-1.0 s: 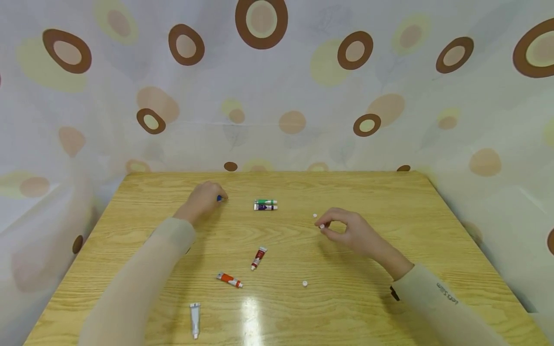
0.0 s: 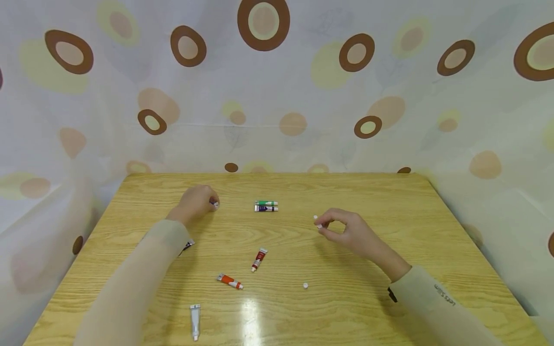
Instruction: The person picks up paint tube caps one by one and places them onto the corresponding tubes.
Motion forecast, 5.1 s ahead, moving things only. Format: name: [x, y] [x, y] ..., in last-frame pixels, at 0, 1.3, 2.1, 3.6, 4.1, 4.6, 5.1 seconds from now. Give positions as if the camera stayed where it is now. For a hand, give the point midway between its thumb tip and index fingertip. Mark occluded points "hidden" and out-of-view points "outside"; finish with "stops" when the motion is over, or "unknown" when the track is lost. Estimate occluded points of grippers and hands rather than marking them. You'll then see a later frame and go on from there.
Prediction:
blue paint tube: [215, 205] [238, 192] [256, 200] [276, 210] [278, 214] stops
small white tube cap: [319, 226] [317, 210] [307, 202] [292, 212] [293, 213] [292, 216] [292, 218]
left hand: [224, 207] [249, 191] [262, 197] [277, 208] [281, 215] stops
right hand: [322, 226] [320, 209] [311, 203] [298, 213] [298, 214] [296, 217] [296, 219]

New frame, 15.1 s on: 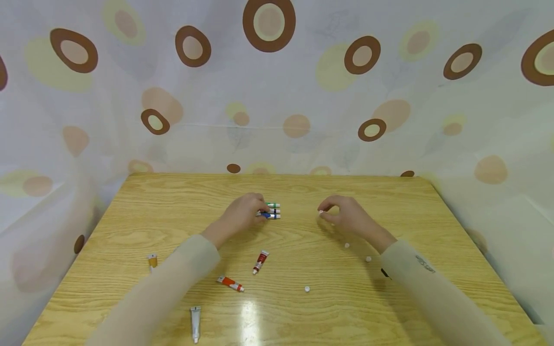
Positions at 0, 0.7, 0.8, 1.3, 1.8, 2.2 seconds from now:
left hand: [275, 216] [271, 233] [270, 235] [270, 249] [271, 259] [265, 260]

